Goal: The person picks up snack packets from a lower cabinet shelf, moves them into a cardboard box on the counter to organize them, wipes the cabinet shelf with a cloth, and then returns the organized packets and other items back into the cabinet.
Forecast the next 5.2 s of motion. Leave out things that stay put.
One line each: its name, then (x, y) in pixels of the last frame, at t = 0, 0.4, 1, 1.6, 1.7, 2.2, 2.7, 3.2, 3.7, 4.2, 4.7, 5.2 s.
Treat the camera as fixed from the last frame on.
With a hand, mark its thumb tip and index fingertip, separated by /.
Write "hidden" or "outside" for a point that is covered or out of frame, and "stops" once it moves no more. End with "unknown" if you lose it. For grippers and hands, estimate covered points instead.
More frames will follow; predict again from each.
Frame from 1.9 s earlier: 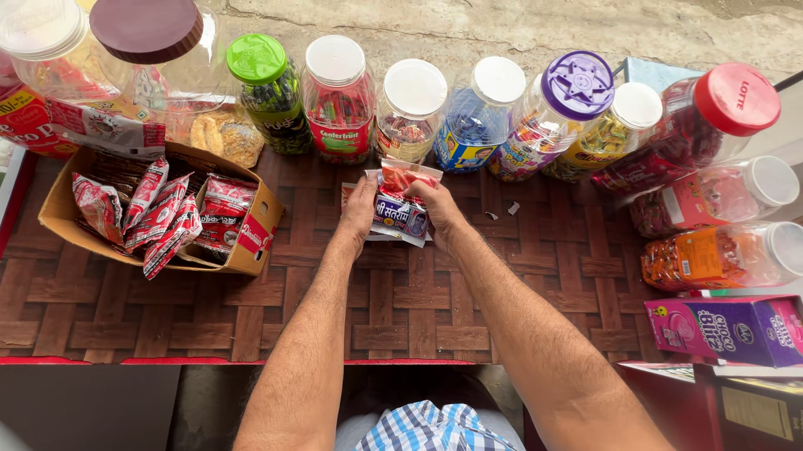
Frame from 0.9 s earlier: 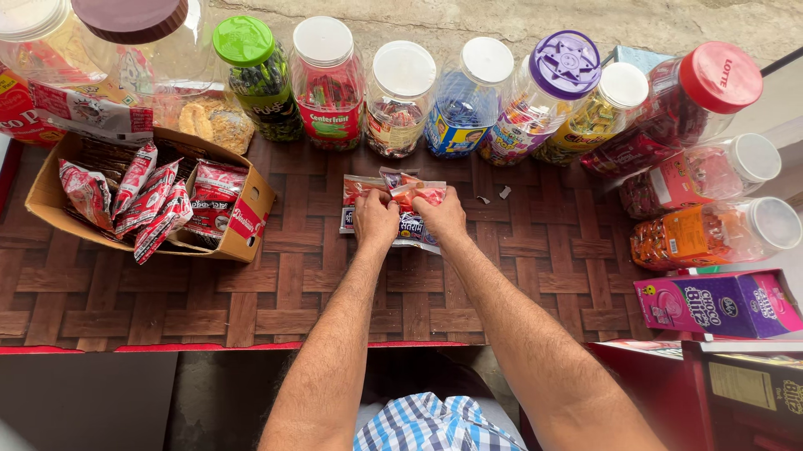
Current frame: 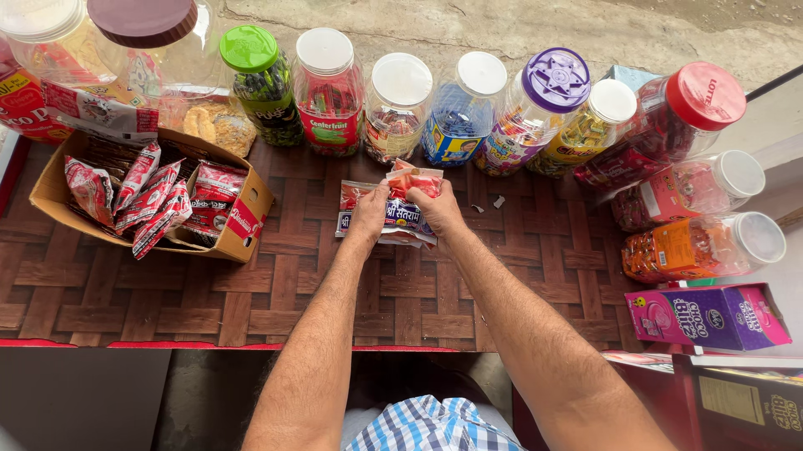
bunch of orange and navy snack packets: (401, 207) (390, 220) (430, 199) (549, 262) (580, 286) (691, 445) outside outside outside outside outside outside
left hand: (385, 183)/(387, 188) (359, 223)/(339, 194) (385, 213)/(385, 198) (533, 247)/(526, 218) (557, 262)/(558, 245) (737, 433)/(708, 409) outside outside outside outside outside outside
right hand: (407, 194)/(427, 181) (392, 219)/(433, 187) (438, 192)/(450, 177) (580, 265)/(571, 249) (611, 293)/(608, 273) (720, 448)/(698, 423) outside outside outside outside outside outside

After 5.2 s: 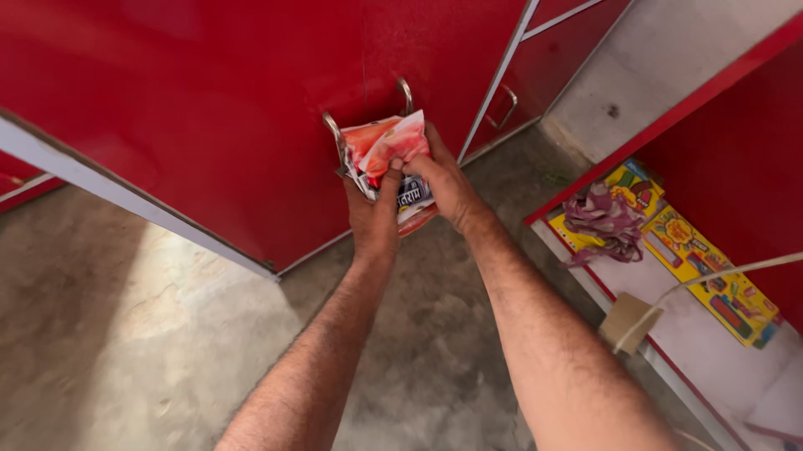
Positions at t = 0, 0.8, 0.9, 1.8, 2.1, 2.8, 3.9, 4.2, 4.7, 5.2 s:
bunch of orange and navy snack packets: (391, 169) (403, 172) (436, 181) (397, 209) (404, 212) (415, 188) (416, 183) (411, 180) (391, 186) (367, 146)
red cabinet door with metal handle: (433, 81) (446, 77) (466, 83) (451, 100) (541, 118) (558, 94) stops
red cabinet door with metal handle: (226, 113) (226, 113) (226, 113) (226, 113) (226, 113) (226, 113) (258, 173) (197, 295) stops
left hand: (393, 161)/(359, 150) (409, 173)/(370, 169) (439, 186)/(402, 181) (381, 203)/(433, 201) (396, 206)/(438, 206) (413, 171)/(396, 176) (406, 204)/(377, 188) (407, 190)/(383, 196) (391, 177)/(362, 168) (353, 144)/(338, 150)
right hand: (406, 158)/(402, 123) (417, 157)/(413, 122) (446, 168)/(437, 140) (389, 218)/(429, 172) (402, 217)/(429, 171) (419, 179)/(425, 164) (415, 195)/(430, 163) (414, 189)/(430, 159) (394, 189)/(407, 164) (377, 126)/(401, 101)

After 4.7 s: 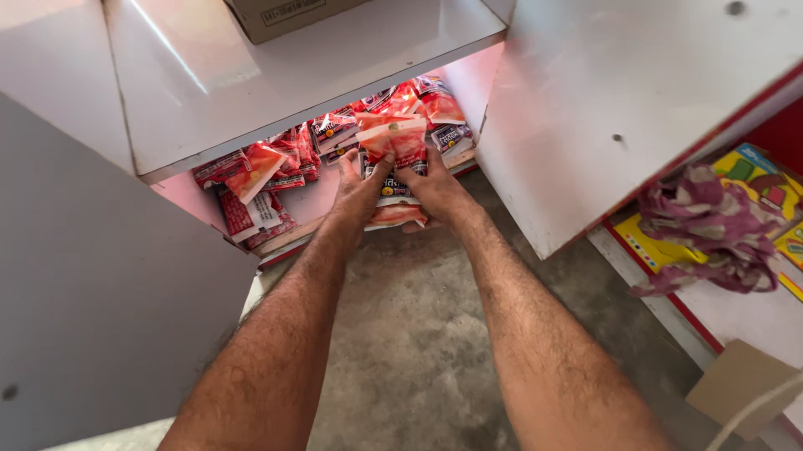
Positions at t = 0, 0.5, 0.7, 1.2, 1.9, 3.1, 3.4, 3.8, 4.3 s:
bunch of orange and navy snack packets: (394, 169) (377, 126) (369, 129) (362, 131) (374, 118) hidden hidden hidden hidden
left hand: (391, 153)/(362, 147) (359, 121)/(345, 131) (346, 142)/(339, 142) (330, 156)/(340, 135) (380, 183)/(382, 153) outside unknown
right hand: (394, 169)/(418, 142) (388, 99)/(419, 68) (388, 116)/(403, 91) (373, 141)/(376, 114) (388, 171)/(380, 158) unknown

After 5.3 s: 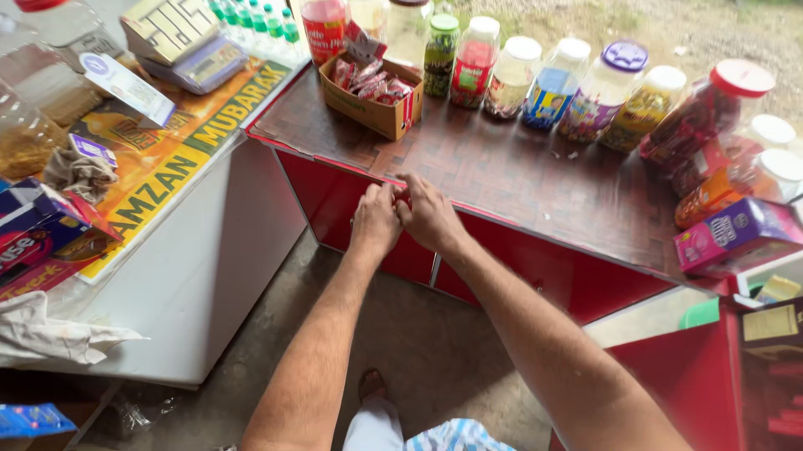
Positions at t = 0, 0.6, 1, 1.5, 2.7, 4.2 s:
bunch of red snack packets: (371, 83) (371, 83) (371, 83) (370, 64) (367, 74) (375, 67)
left hand: (396, 206)/(396, 194) (357, 98)/(357, 91) (360, 74)/(355, 58) (361, 70)/(354, 60) (352, 49)/(346, 60) (366, 35)/(360, 45)
right hand: (399, 204)/(399, 177) (357, 95)/(374, 75) (360, 76)/(371, 61) (366, 66)/(374, 65) (368, 67)/(376, 76) (378, 42)/(389, 47)

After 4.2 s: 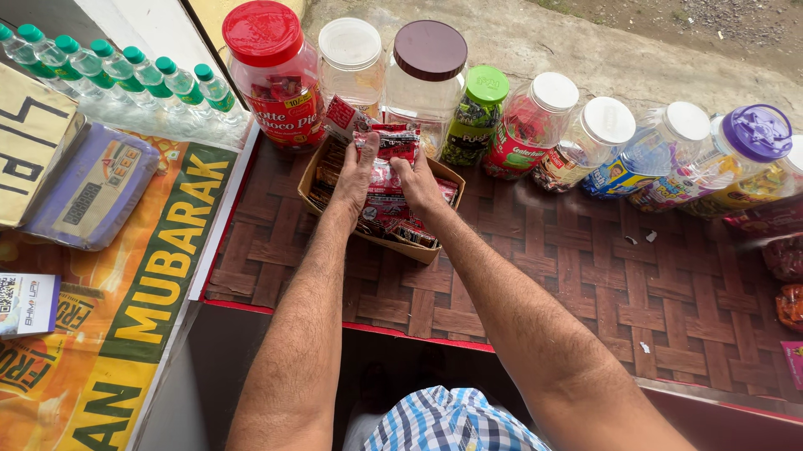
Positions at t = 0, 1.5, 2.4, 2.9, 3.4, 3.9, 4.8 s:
bunch of red snack packets: (388, 178) (401, 193) (390, 200) (390, 200) (388, 203) (377, 182) (380, 163)
left hand: (375, 148)/(355, 141) (411, 183)/(394, 167) (402, 190)/(386, 171) (400, 191)/(385, 172) (400, 191)/(386, 172) (386, 171)/(384, 156) (345, 135)/(330, 134)
right hand: (396, 157)/(404, 144) (421, 186)/(430, 182) (418, 215)/(421, 200) (424, 216)/(426, 210) (425, 208)/(428, 206) (414, 171)/(426, 155) (381, 177)/(390, 150)

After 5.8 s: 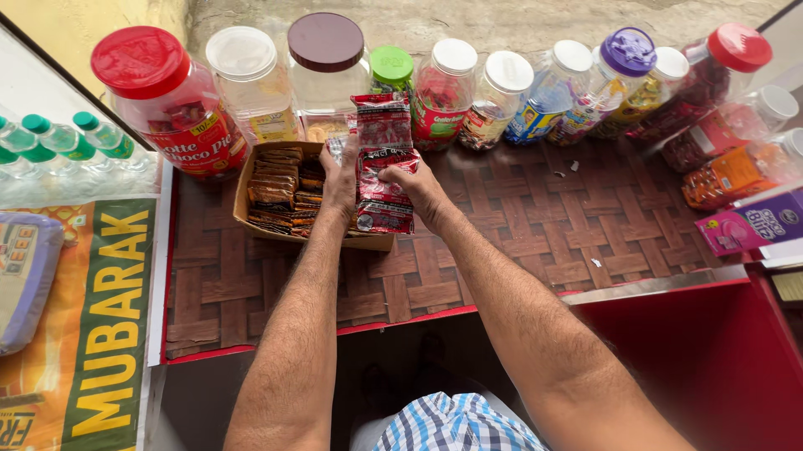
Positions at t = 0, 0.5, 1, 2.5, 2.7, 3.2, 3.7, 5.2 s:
bunch of red snack packets: (384, 163) (502, 231) (692, 363) outside outside outside outside (630, 420)
left hand: (349, 140)/(322, 145) (522, 231)/(461, 196) (722, 362)/(624, 294) outside outside outside (681, 443)/(671, 429) (614, 406)/(605, 400)
right hand: (382, 173)/(385, 159) (511, 241)/(497, 235) (731, 382)/(736, 335) outside outside outside outside/(695, 442) (647, 427)/(646, 409)

